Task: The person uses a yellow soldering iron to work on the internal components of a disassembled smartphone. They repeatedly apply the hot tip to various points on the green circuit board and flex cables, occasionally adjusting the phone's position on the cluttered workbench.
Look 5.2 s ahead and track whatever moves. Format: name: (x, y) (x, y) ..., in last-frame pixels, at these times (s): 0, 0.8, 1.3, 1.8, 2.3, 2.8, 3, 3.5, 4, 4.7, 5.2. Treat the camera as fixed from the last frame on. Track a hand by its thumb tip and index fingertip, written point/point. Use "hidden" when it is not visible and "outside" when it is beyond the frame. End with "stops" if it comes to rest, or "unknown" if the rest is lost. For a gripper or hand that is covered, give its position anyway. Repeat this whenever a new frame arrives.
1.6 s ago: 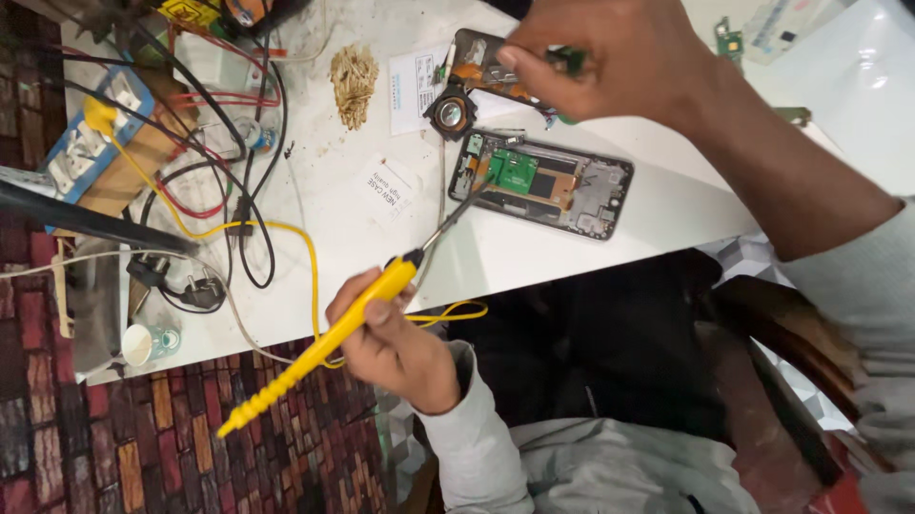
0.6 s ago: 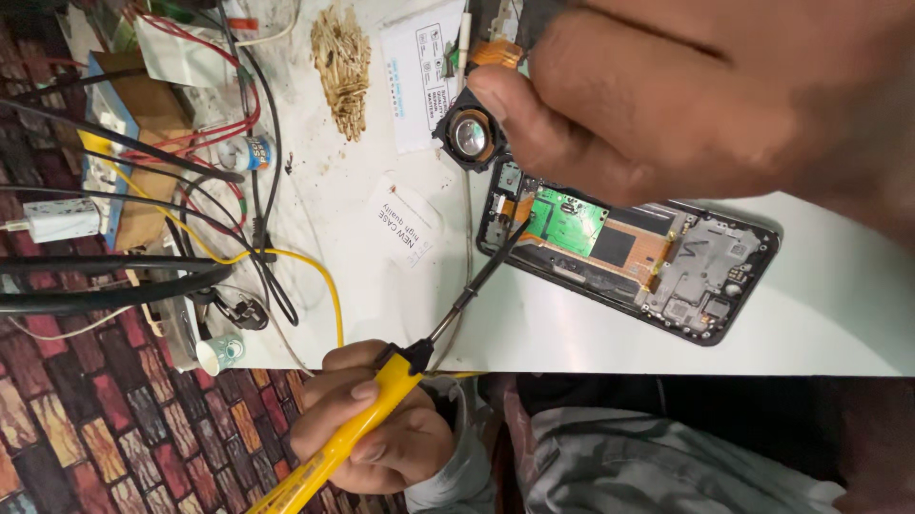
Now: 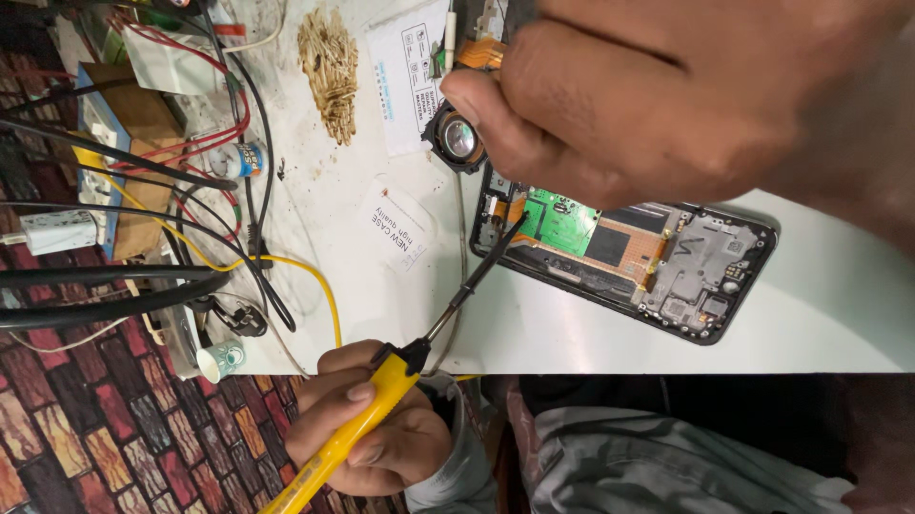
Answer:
yellow soldering iron: (380, 393) (384, 377) (378, 374) (377, 374) (370, 366) (373, 373) (406, 398) (442, 411) (415, 397) (405, 398) (406, 397)
left hand: (353, 445)/(350, 387) (358, 431)/(355, 373) (357, 426)/(346, 378) (357, 428)/(346, 374) (343, 417)/(337, 359) (349, 434)/(341, 370) (380, 438)/(375, 396) (441, 458)/(421, 414) (402, 438)/(396, 392) (382, 442)/(381, 397) (390, 438)/(386, 394)
right hand: (530, 85)/(613, 79) (536, 86)/(597, 77) (536, 80)/(586, 66) (530, 91)/(583, 65) (544, 87)/(576, 65) (547, 79)/(577, 57) (547, 78)/(578, 62) (535, 93)/(605, 88) (562, 83)/(595, 77) (547, 91)/(578, 86) (539, 84)/(578, 83)

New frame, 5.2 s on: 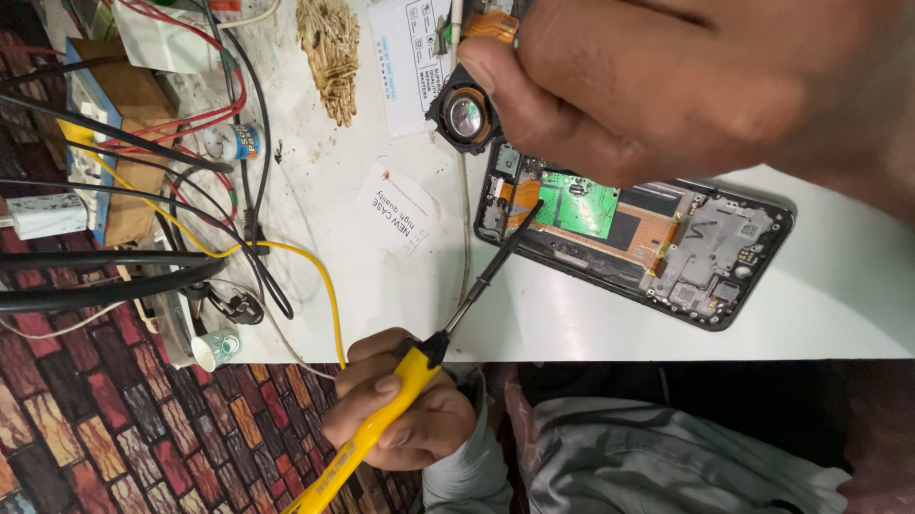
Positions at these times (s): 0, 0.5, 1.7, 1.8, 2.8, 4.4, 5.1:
yellow soldering iron: (403, 385) (410, 384) (455, 392) (458, 395) (395, 364) (410, 329) (451, 371)
left hand: (387, 427)/(382, 382) (389, 425)/(386, 381) (468, 439)/(444, 389) (469, 446)/(446, 391) (374, 391)/(378, 347) (399, 367)/(398, 306) (489, 393)/(429, 358)
right hand: (564, 63)/(604, 64) (558, 69)/(610, 65) (535, 68)/(570, 38) (540, 70)/(568, 37) (539, 68)/(586, 39) (717, 225)/(716, 253) (445, 390)/(432, 371)

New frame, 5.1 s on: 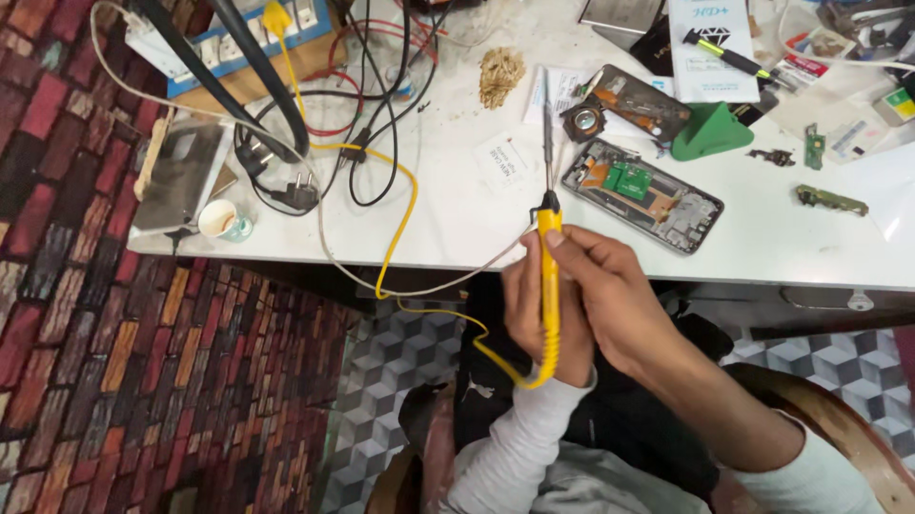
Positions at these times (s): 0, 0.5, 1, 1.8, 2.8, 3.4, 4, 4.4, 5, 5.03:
yellow soldering iron: (550, 240) (647, 171) (666, 205) outside (714, 233) (761, 205) (613, 75) (597, 65) (585, 55) (585, 55)
left hand: (563, 267)/(531, 235) (576, 406)/(580, 375) (696, 284)/(704, 264) (716, 267)/(725, 230) (704, 245)/(729, 234) (656, 251)/(681, 232) (567, 401)/(569, 390) (595, 392)/(600, 392) stops
right hand: (558, 237)/(526, 247) (666, 175)/(612, 198) (701, 218)/(651, 186) (889, 245)/(883, 194) (704, 276)/(747, 219) (783, 216)/(776, 170) (604, 82)/(602, 66) (586, 69)/(585, 54) (581, 48)/(579, 40) (581, 48)/(580, 39)

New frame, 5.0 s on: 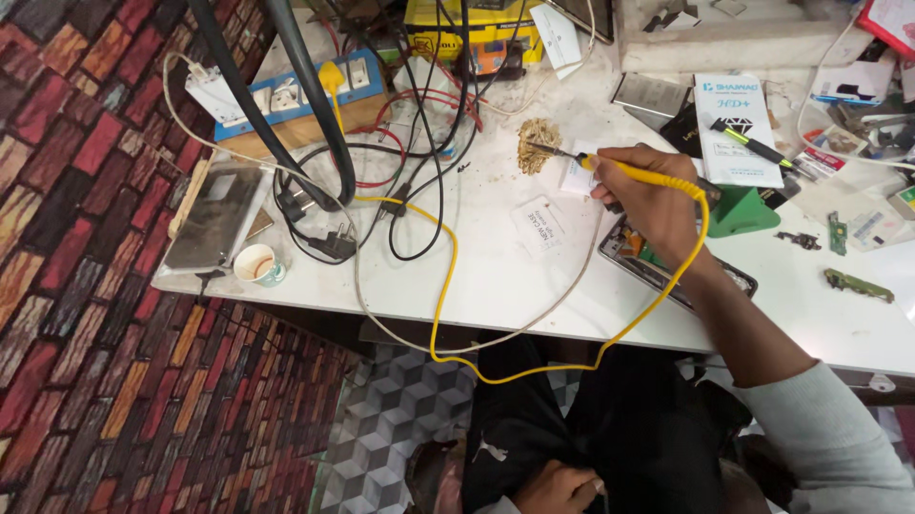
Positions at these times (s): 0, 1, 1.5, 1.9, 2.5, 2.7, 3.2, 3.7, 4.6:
yellow soldering iron: (603, 164) (600, 160) (599, 160) (601, 160) (797, 385) (800, 408) (750, 385) (725, 382) (725, 380)
left hand: (599, 485)/(601, 491) (595, 487)/(602, 492) (598, 488)/(602, 495) (596, 486)/(601, 492) (542, 448)/(549, 461) (515, 280)/(517, 290) (566, 250)/(569, 243) (556, 248)/(560, 240) (552, 250)/(555, 245)
right hand: (602, 158)/(598, 151) (599, 159)/(595, 152) (598, 157)/(594, 150) (601, 155)/(596, 151) (793, 376)/(797, 356) (798, 401)/(805, 390) (739, 385)/(754, 368) (712, 379)/(725, 359) (715, 376)/(726, 357)

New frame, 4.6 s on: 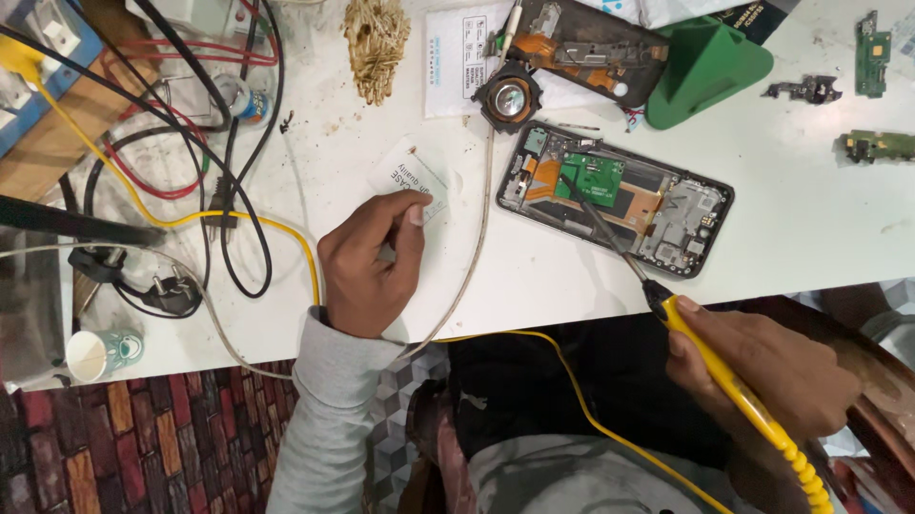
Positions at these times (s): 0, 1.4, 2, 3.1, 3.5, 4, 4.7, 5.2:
yellow soldering iron: (686, 331) (689, 329) (697, 291) (708, 284) (709, 284) (716, 282) (701, 291) (745, 280)
right hand: (674, 324)/(689, 298) (687, 363)/(680, 297) (691, 321)/(680, 259) (703, 318)/(681, 253) (711, 321)/(688, 254) (710, 314)/(691, 253) (689, 326)/(669, 257) (736, 313)/(719, 246)

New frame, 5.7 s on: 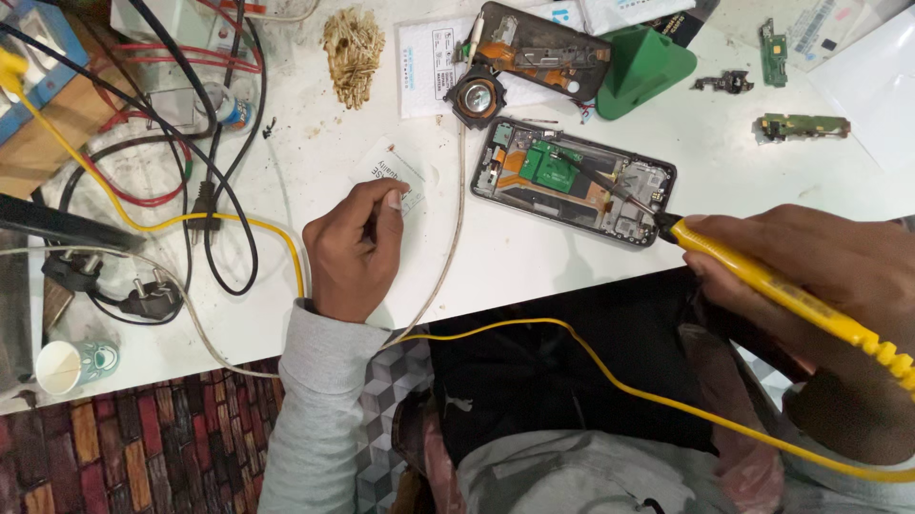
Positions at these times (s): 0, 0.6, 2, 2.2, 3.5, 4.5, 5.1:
yellow soldering iron: (712, 248) (714, 251) (702, 228) (701, 220) (719, 236) (695, 238) (738, 204)
right hand: (697, 273)/(690, 222) (705, 274)/(694, 220) (687, 260)/(674, 208) (679, 246)/(666, 194) (718, 268)/(702, 209) (674, 255)/(666, 205) (710, 229)/(713, 189)

